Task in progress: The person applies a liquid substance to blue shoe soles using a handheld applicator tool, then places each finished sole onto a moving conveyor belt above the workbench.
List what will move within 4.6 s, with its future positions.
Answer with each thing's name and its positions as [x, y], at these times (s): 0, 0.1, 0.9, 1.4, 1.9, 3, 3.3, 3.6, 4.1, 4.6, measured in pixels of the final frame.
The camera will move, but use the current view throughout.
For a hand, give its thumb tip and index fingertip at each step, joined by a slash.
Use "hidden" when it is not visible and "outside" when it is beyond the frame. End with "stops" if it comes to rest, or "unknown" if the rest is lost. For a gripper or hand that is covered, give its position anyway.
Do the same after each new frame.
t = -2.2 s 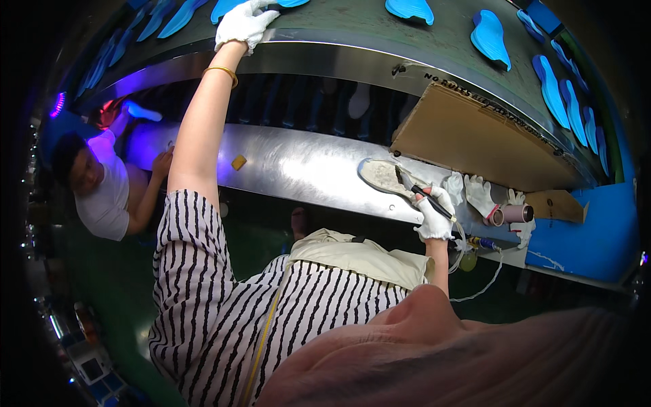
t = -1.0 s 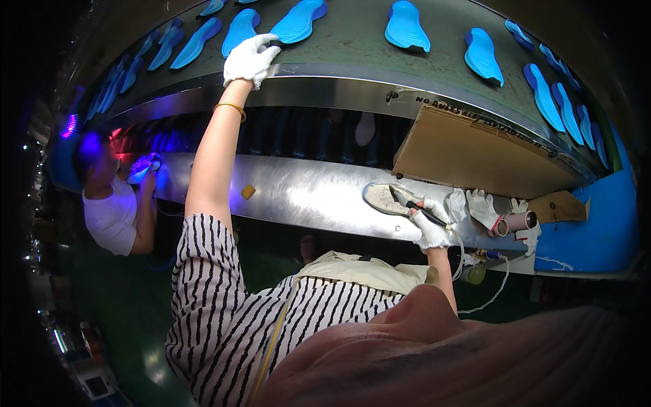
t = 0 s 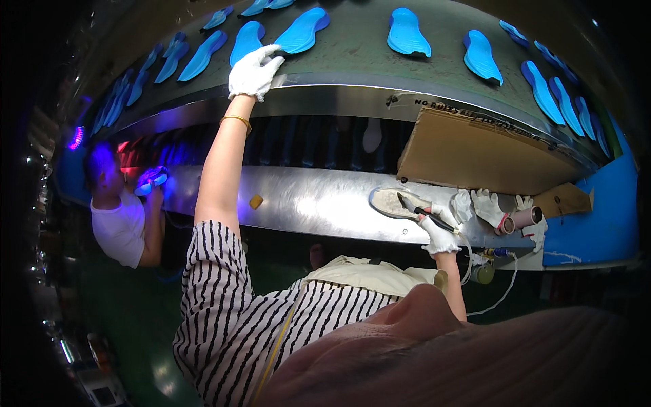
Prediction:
black-handled applicator brush with hose: [433, 218] [438, 218] [444, 205] [439, 208] [419, 208] [394, 235] [393, 237] [381, 239] [394, 230] [390, 232]
blue shoe sole: [302, 32] [302, 32] [304, 31] [281, 127] [346, 217] [353, 219] [355, 201] [337, 175] [336, 161] [378, 183]
left hand: [282, 59]/[278, 48] [284, 60]/[279, 49] [289, 61]/[289, 53] [190, 78]/[209, 109] [319, 162]/[369, 175] [323, 175]/[371, 185] [325, 187]/[369, 189] [295, 171]/[365, 162] [287, 167]/[365, 147] [377, 158]/[386, 166]
right hand: [419, 217]/[425, 212] [425, 218]/[431, 212] [431, 202]/[436, 193] [423, 202]/[430, 196] [401, 207]/[405, 197] [377, 234]/[380, 226] [378, 237]/[381, 231] [368, 242]/[371, 234] [377, 232]/[380, 225] [377, 241]/[376, 234]

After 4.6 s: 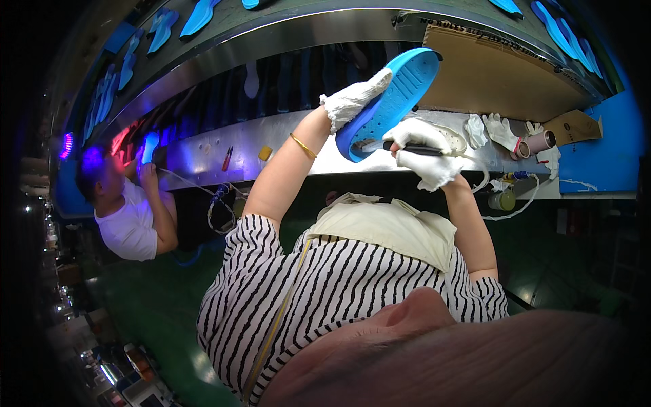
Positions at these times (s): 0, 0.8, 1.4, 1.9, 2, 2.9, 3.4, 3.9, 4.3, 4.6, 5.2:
black-handled applicator brush with hose: [411, 149] [435, 139] [449, 125] [413, 152] [415, 153] [425, 144] [417, 149] [423, 144] [423, 146] [435, 141] [495, 120]
blue shoe sole: [391, 104] [370, 90] [387, 133] [380, 121] [375, 117] [371, 80] [373, 74] [386, 77] [412, 107] [416, 115] [419, 117]
left hand: [387, 75]/[396, 88] [370, 56]/[385, 73] [367, 105]/[403, 109] [350, 94]/[392, 94] [342, 92]/[386, 91] [330, 84]/[382, 73] [332, 71]/[385, 69] [347, 60]/[397, 71] [398, 74]/[413, 99] [416, 82]/[423, 109] [405, 82]/[434, 113]
right hand: [399, 159]/[397, 152] [419, 146]/[419, 136] [432, 119]/[437, 111] [399, 152]/[402, 137] [399, 153]/[402, 139] [404, 147]/[406, 139] [403, 151]/[403, 144] [412, 151]/[412, 140] [413, 159]/[409, 151] [428, 156]/[424, 148] [481, 113]/[484, 107]

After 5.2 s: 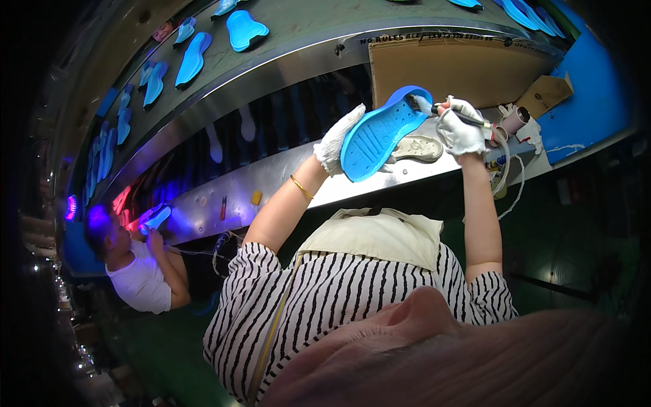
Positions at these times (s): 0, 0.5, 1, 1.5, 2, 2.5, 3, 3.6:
black-handled applicator brush with hose: [454, 113] [433, 155] [473, 150] [450, 137] [395, 135] [391, 144] [407, 136] [371, 119]
blue shoe sole: [384, 132] [376, 105] outside outside stops
blue shoe sole: [246, 31] [246, 31] [246, 31] [246, 31] [163, 77] [150, 86] [265, 167] [341, 157]
blue shoe sole: [192, 58] [192, 58] [192, 58] [192, 58] [148, 99] [162, 86] stops
blue shoe sole: [155, 84] [155, 84] [155, 84] [155, 84] [134, 103] [146, 94] stops
left hand: [358, 103]/[393, 124] [345, 81]/[375, 91] [355, 24]/[357, 19] [262, 44]/[244, 32] [174, 92]/[167, 83] [148, 89]/[147, 81] [244, 99]/[271, 108] [293, 129]/[328, 111]
right hand: [438, 111]/[440, 104] [417, 153]/[417, 145] [457, 146]/[465, 139] [436, 139]/[441, 131] [381, 138]/[384, 127] [377, 146]/[380, 137] [391, 139]/[395, 129] [350, 121]/[353, 110]

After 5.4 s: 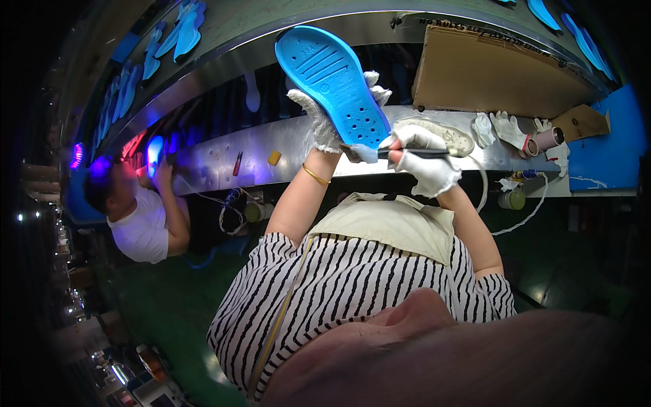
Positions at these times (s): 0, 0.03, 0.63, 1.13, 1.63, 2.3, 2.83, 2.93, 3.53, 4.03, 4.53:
black-handled applicator brush with hose: [407, 153] [410, 149] [413, 147] [422, 140] [441, 133] [422, 141] [406, 161] [409, 158] [428, 148] [423, 153] [432, 155]
blue shoe sole: [334, 88] [334, 85] [384, 101] [378, 112] [327, 87] [386, 133] [368, 110] [367, 108] [377, 82] [378, 76] [385, 78]
left hand: [281, 99]/[358, 64] [281, 99]/[360, 64] [373, 70]/[396, 83] [384, 74]/[398, 85] [295, 71]/[348, 62] [354, 101]/[396, 102] [334, 90]/[378, 87] [331, 87]/[376, 84] [332, 88]/[389, 75] [331, 79]/[388, 69] [338, 68]/[393, 72]
right hand: [391, 156]/[393, 148] [393, 153]/[395, 144] [400, 159]/[400, 150] [408, 150]/[405, 140] [424, 138]/[428, 125] [404, 144]/[408, 130] [393, 158]/[394, 147] [394, 157]/[395, 146] [407, 149]/[410, 142] [409, 153]/[408, 145] [411, 160]/[413, 150]

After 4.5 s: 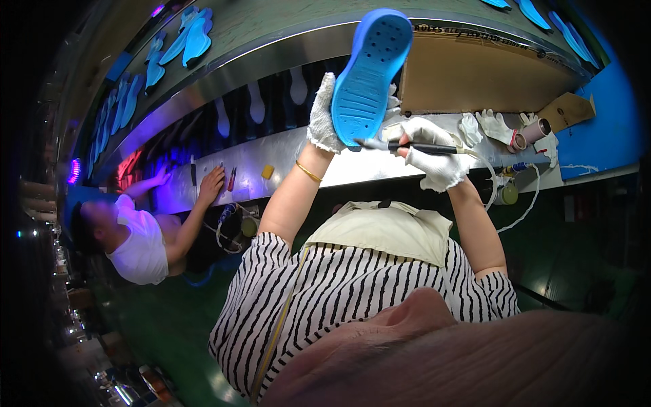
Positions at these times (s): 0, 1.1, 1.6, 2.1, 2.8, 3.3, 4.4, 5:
black-handled applicator brush with hose: [419, 148] [429, 130] [446, 120] [430, 126] [447, 123] [460, 131] [404, 118] [385, 122]
blue shoe sole: [369, 79] [402, 116] [392, 115] [382, 101] [373, 84] [297, 2] stops
blue shoe sole: [175, 47] [175, 47] [175, 47] [175, 47] [175, 47] [175, 47] [182, 32] [184, 39]
left hand: [325, 73]/[377, 74] [385, 84]/[409, 108] [367, 87]/[398, 100] [344, 87]/[389, 91] [325, 73]/[380, 71] [281, 15]/[311, 6] [186, 50]/[185, 35] [194, 58]/[187, 47]
right hand: [399, 154]/[401, 145] [418, 138]/[415, 130] [433, 121]/[434, 115] [408, 134]/[411, 125] [429, 120]/[432, 113] [448, 126]/[453, 118] [389, 113]/[393, 107] [377, 120]/[380, 114]

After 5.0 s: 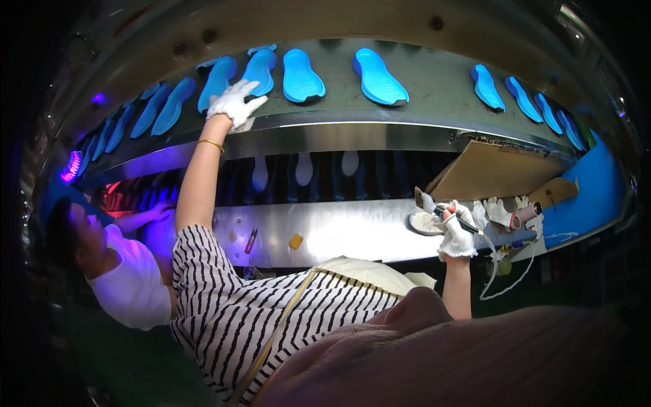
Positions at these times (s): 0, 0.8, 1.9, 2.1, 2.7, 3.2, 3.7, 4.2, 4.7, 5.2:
black-handled applicator brush with hose: [453, 217] [452, 218] [469, 212] [458, 226] [452, 252] [463, 239] [456, 247] [454, 243] [460, 243] [464, 238]
blue shoe sole: [301, 76] [309, 79] [437, 242] [436, 238] [422, 238] [423, 224] [408, 200] [440, 205] [428, 213] [423, 215]
blue shoe sole: [259, 71] [244, 81] stops
left hand: [265, 99]/[255, 82] [317, 105]/[313, 98] [398, 204]/[428, 197] [401, 204]/[425, 198] [391, 194]/[424, 197] [399, 216]/[422, 208] [365, 206]/[419, 180] [422, 208]/[436, 186] [440, 189]/[423, 192] [434, 187]/[420, 188]
right hand: [446, 214]/[449, 209] [441, 220]/[447, 212] [456, 212]/[458, 202] [449, 223]/[454, 213] [442, 252]/[445, 242] [449, 243]/[449, 237] [443, 249]/[446, 244] [446, 251]/[443, 246] [449, 253]/[449, 246] [455, 246]/[455, 240]

